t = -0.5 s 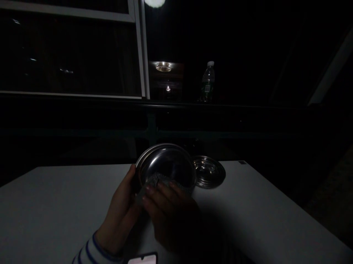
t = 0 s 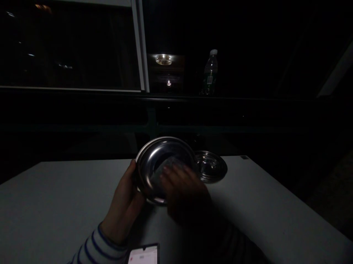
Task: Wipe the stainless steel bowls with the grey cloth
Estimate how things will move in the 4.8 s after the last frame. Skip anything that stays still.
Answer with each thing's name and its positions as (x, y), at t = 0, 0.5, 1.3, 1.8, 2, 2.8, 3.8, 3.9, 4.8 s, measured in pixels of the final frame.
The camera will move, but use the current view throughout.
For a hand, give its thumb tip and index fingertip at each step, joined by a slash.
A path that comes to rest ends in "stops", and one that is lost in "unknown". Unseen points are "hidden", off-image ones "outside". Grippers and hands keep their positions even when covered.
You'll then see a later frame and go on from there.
stainless steel bowl: (165, 172) (165, 173) (166, 189) (169, 192) (167, 183) (168, 183) (170, 196) (171, 196) (171, 199)
grey cloth: (171, 169) (178, 164) (169, 170) (176, 172) (163, 191) (163, 183) (170, 177) (179, 170) (175, 172)
right hand: (167, 197)/(160, 177) (179, 187)/(173, 168) (164, 200)/(161, 177) (177, 184)/(171, 167) (153, 222)/(143, 206) (160, 208)/(152, 190) (168, 198)/(164, 180) (177, 185)/(172, 171) (170, 192)/(167, 173)

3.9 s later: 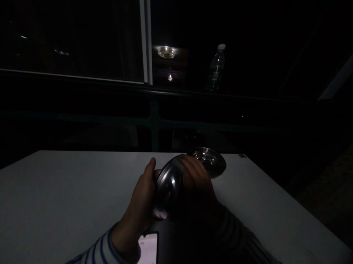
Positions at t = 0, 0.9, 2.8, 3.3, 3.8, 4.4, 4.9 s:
stainless steel bowl: (174, 187) (173, 190) (162, 162) (163, 160) (163, 158) (169, 168) (172, 169)
grey cloth: (183, 163) (178, 164) (166, 174) (166, 179) (179, 168) (170, 170) (163, 175)
left hand: (158, 161)/(167, 181) (161, 165)/(167, 171) (135, 148)/(146, 150) unknown
right hand: (180, 177)/(175, 163) (173, 183)/(170, 165) (159, 205)/(149, 190) (167, 202)/(155, 189) (178, 190)/(168, 176) (172, 185)/(165, 167) (161, 200)/(151, 180)

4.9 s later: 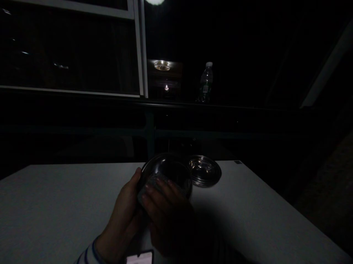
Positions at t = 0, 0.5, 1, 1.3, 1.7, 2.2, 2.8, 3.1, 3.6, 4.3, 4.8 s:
stainless steel bowl: (166, 180) (169, 187) (163, 195) (166, 188) (164, 193) (150, 174) (157, 182) (161, 187) (156, 183) (161, 190) (158, 188)
grey cloth: (157, 186) (163, 182) (166, 174) (164, 181) (181, 164) (187, 170) (156, 185) (163, 176) (187, 166) (157, 174) (195, 168)
left hand: (147, 173)/(155, 176) (146, 169)/(152, 188) (147, 171)/(159, 186) (146, 169)/(156, 188) (153, 170)/(161, 181) (129, 162)/(135, 157) unknown
right hand: (155, 213)/(144, 193) (155, 208)/(147, 190) (160, 200)/(154, 185) (154, 211)/(145, 195) (186, 170)/(178, 158) (186, 180)/(188, 159) (152, 212)/(142, 197) (152, 205)/(147, 188) (190, 168)/(185, 154) (157, 199)/(151, 178) (198, 168)/(194, 157)

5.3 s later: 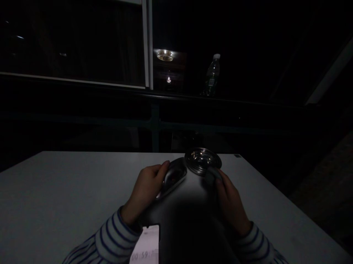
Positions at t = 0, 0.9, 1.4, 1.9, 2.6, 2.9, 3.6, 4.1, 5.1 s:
stainless steel bowl: (172, 178) (170, 186) (164, 193) stops
grey cloth: (213, 178) (208, 185) (200, 189) (179, 178) (174, 176) (180, 179) (173, 179) (180, 176) (175, 163)
left hand: (170, 163)/(169, 180) (179, 206)/(179, 206) (188, 186)/(188, 187) (172, 166)/(171, 176) (174, 172)/(173, 164) (173, 168)/(170, 170) (166, 160)/(162, 161) (171, 169)/(175, 168) (176, 168)/(179, 159)
right hand: (217, 180)/(213, 169) (215, 179)/(210, 173) (205, 179)/(197, 174) (185, 172)/(182, 161) (174, 173)/(168, 165) (184, 164)/(177, 162) (183, 168)/(179, 159) (193, 160)/(189, 155) (176, 179)/(171, 167)

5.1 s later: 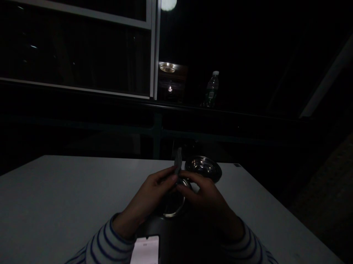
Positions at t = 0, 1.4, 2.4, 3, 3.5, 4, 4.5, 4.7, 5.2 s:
grey cloth: (178, 170) (192, 177) (187, 186) (178, 190) (179, 197) (181, 187) (178, 177) (177, 179) (176, 186)
left hand: (179, 175)/(182, 166) (157, 166)/(156, 163) (184, 181)/(182, 178) (180, 177)/(176, 175) (160, 162)/(161, 163) (152, 162)/(151, 157) (146, 160)/(146, 161) (146, 160)/(145, 163) (167, 169)/(166, 174)
right hand: (179, 187)/(174, 174) (227, 154)/(222, 154) (208, 162)/(205, 150) (182, 193)/(180, 188) (200, 171)/(197, 167) (210, 165)/(205, 158) (214, 165)/(210, 165) (212, 164)/(209, 166) (190, 170)/(188, 172)

